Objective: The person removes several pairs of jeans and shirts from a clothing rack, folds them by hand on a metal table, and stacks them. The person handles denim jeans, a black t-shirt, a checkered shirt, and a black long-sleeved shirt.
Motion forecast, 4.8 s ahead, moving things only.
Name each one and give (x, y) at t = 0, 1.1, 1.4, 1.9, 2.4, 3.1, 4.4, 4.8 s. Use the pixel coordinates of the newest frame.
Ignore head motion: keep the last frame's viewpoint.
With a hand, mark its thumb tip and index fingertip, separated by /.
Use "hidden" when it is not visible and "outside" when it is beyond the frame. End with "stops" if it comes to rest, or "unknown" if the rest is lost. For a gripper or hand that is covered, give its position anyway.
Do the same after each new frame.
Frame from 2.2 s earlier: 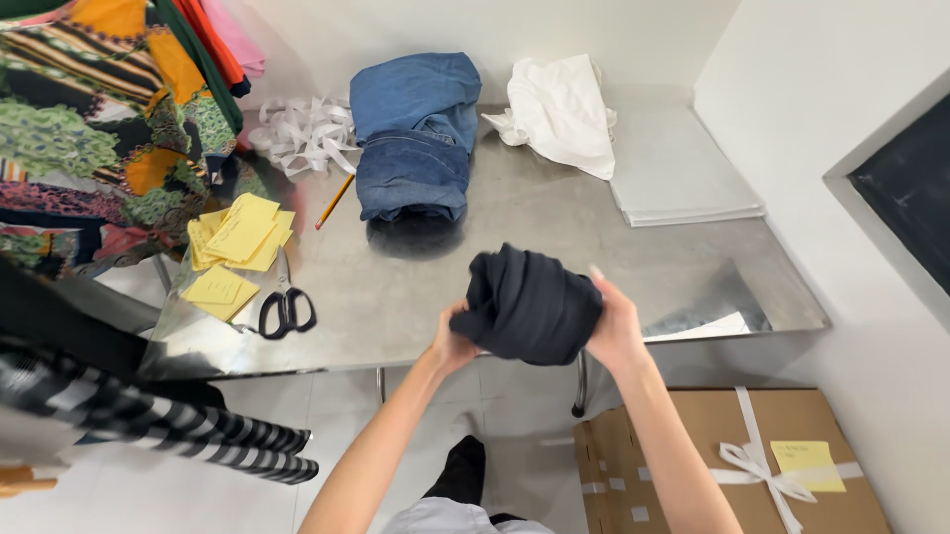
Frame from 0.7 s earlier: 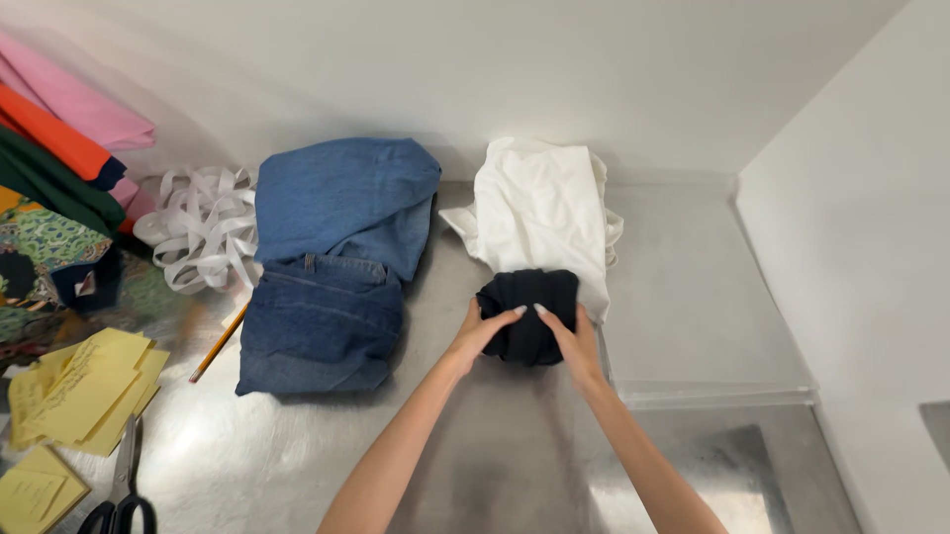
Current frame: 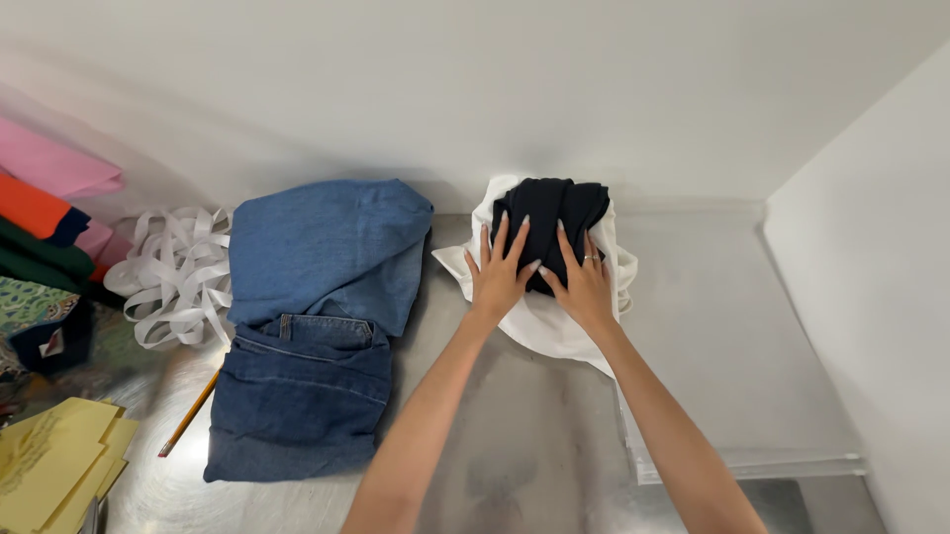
left hand: (534, 265)/(528, 221) outside/(66, 471) outside unknown
right hand: (543, 267)/(559, 225) (443, 528)/(418, 501) outside outside unknown

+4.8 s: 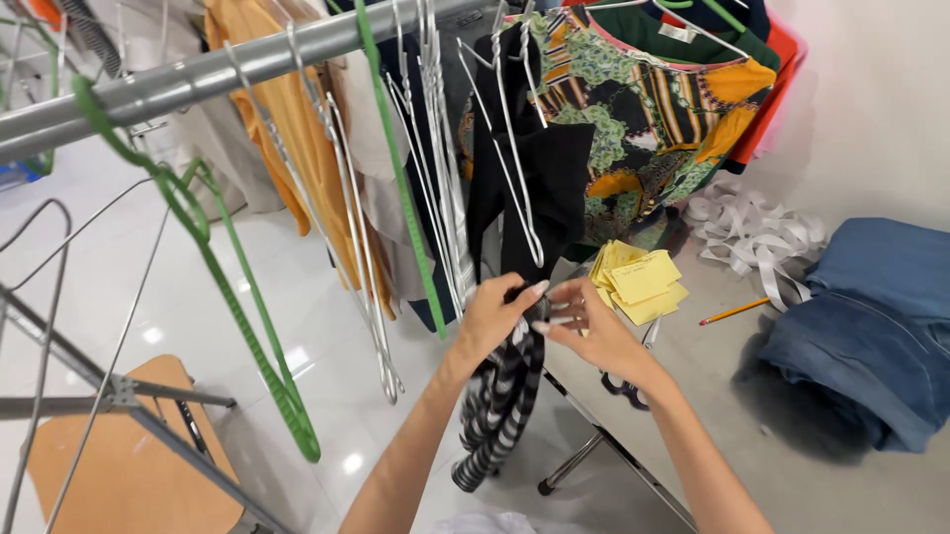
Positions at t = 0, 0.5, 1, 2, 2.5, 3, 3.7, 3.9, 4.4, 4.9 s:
black and white checkered pants: (502, 378) (577, 419) (630, 483) outside outside outside outside outside outside outside
left hand: (538, 291)/(532, 299) (614, 343)/(618, 317) (585, 438)/(581, 423) outside outside outside outside outside outside outside
right hand: (540, 329)/(553, 297) (625, 341)/(622, 318) (772, 505)/(746, 471) outside outside outside outside outside outside outside

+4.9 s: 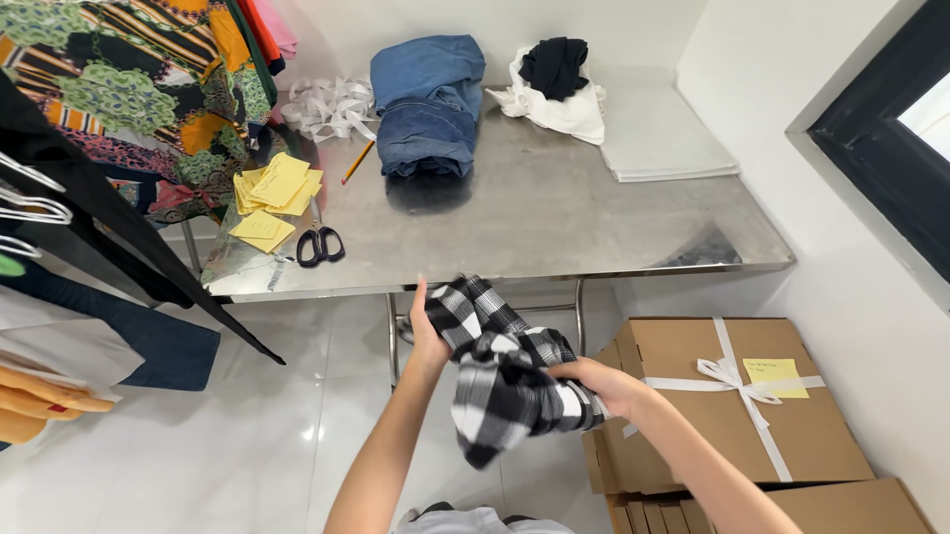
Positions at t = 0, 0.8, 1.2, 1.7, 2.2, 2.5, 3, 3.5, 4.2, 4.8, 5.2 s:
black and white checkered pants: (508, 374) (514, 311) (470, 316) (441, 273) (421, 177) (420, 165) (422, 181) (390, 166) stops
black pants: (89, 208) (89, 208) (89, 208) (89, 208) (89, 208) (89, 208) (89, 208) (89, 208) (89, 208) outside outside
left hand: (429, 269)/(459, 275) (451, 275)/(498, 335) (417, 258)/(444, 262) (431, 274)/(419, 269) (402, 181)/(402, 158) (411, 173)/(416, 153) (417, 173)/(417, 162) (344, 159)/(348, 155) (98, 123)/(108, 122) outside (54, 128)/(11, 125)
right hand: (537, 375)/(534, 378) (525, 301)/(519, 310) (508, 304)/(500, 316) (472, 231)/(465, 250) (427, 170)/(454, 177) (423, 175)/(429, 148) (426, 181)/(427, 162) (393, 120)/(389, 120) (184, 108)/(179, 108) (1, 80)/outside (53, 159)/outside

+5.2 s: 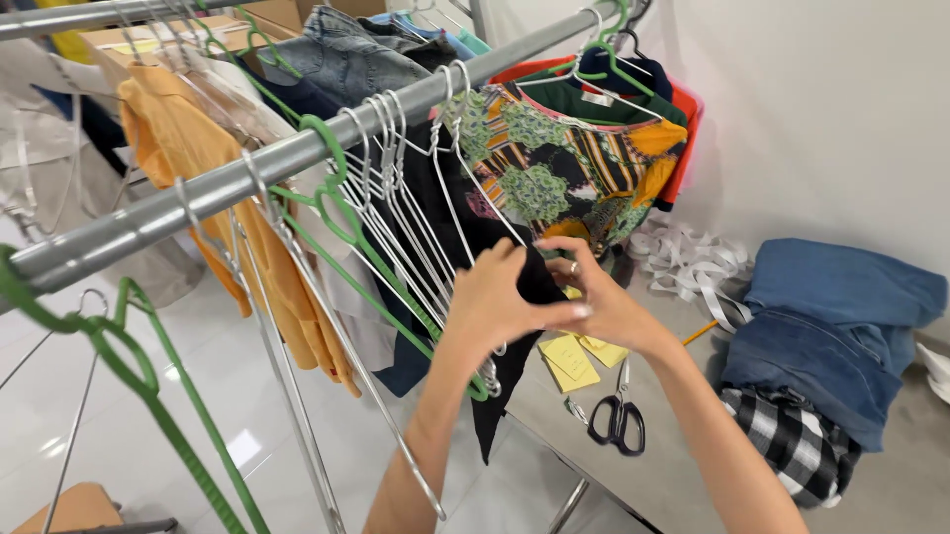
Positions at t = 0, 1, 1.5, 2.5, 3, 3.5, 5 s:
black pants: (527, 289) (467, 294) (485, 307) (465, 311) (475, 341) (539, 488) outside
left hand: (583, 322)/(532, 275) (505, 345)/(500, 359) (491, 367)/(502, 388) (491, 382)/(509, 408) (505, 375)/(517, 398) (532, 359)/(510, 364) (651, 455)/(651, 438)
right hand: (544, 324)/(545, 236) (506, 373)/(512, 334) (504, 377)/(524, 370) (479, 343)/(483, 353) (536, 293)/(486, 327) (539, 413)/(512, 343) outside

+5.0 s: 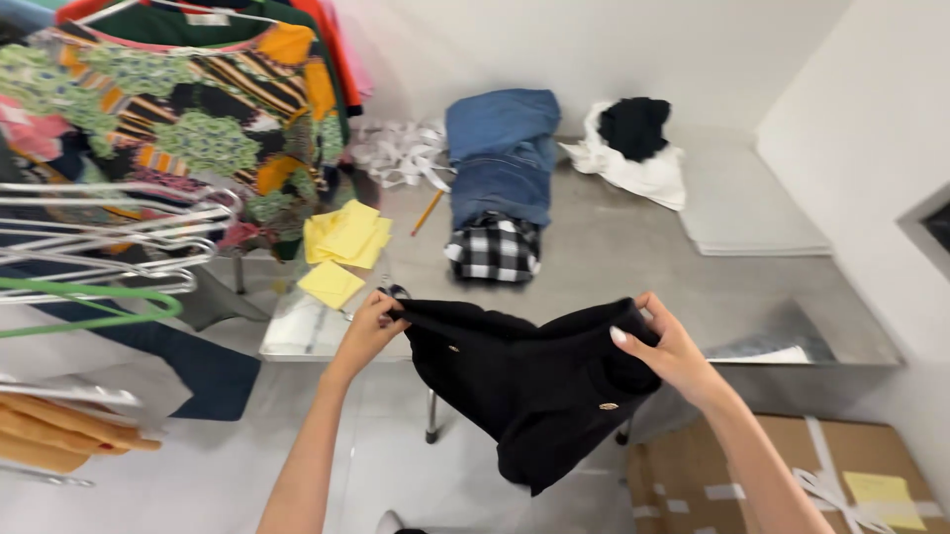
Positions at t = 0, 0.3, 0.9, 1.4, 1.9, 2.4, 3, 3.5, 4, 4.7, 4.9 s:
black pants: (531, 378) (627, 413) (643, 392) (676, 408) (673, 444) (636, 434) (690, 423) (645, 425) (625, 426) (633, 416) (626, 399)
left hand: (411, 323)/(406, 311) (490, 355)/(479, 350) (680, 355)/(670, 346) (631, 433)/(575, 357) (647, 341)/(612, 335) (637, 371)/(620, 360) (574, 371)/(596, 430) (521, 364)/(577, 362) (608, 379)/(610, 387) (626, 349)/(590, 335) (595, 358)/(536, 349)
right hand: (612, 339)/(620, 322) (717, 399)/(716, 397) (685, 367)/(647, 351) (707, 336)/(676, 350) (734, 362)/(678, 378) (644, 416)/(649, 378) (710, 358)/(686, 348) (694, 378)/(684, 375) (687, 386)/(661, 371) (652, 377)/(603, 384) (623, 366)/(596, 375)

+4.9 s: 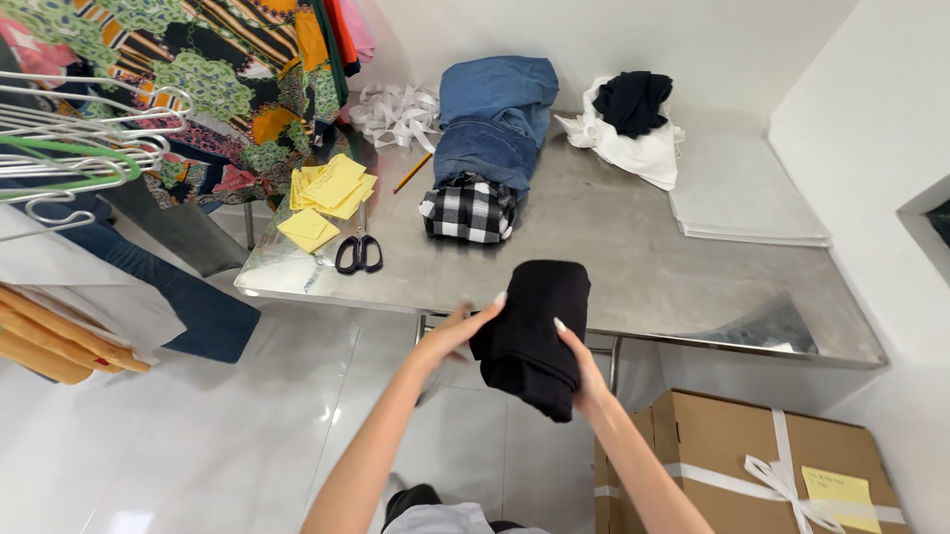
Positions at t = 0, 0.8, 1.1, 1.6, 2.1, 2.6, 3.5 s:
black pants: (534, 335) (462, 248) (457, 249) (457, 249) (457, 249) (457, 249) hidden
left hand: (509, 293)/(475, 293) (473, 266)/(434, 284) (466, 270)/(436, 291) (348, 240)/(354, 244) (242, 195)/(252, 205) (260, 132)/(264, 141) (255, 41)/(272, 52)
right hand: (547, 310)/(533, 326) (482, 281)/(496, 246) (494, 277)/(507, 254) (434, 236)/(427, 229) (372, 185)/(361, 217) (391, 136)/(397, 158) (312, 35)/(308, 30)

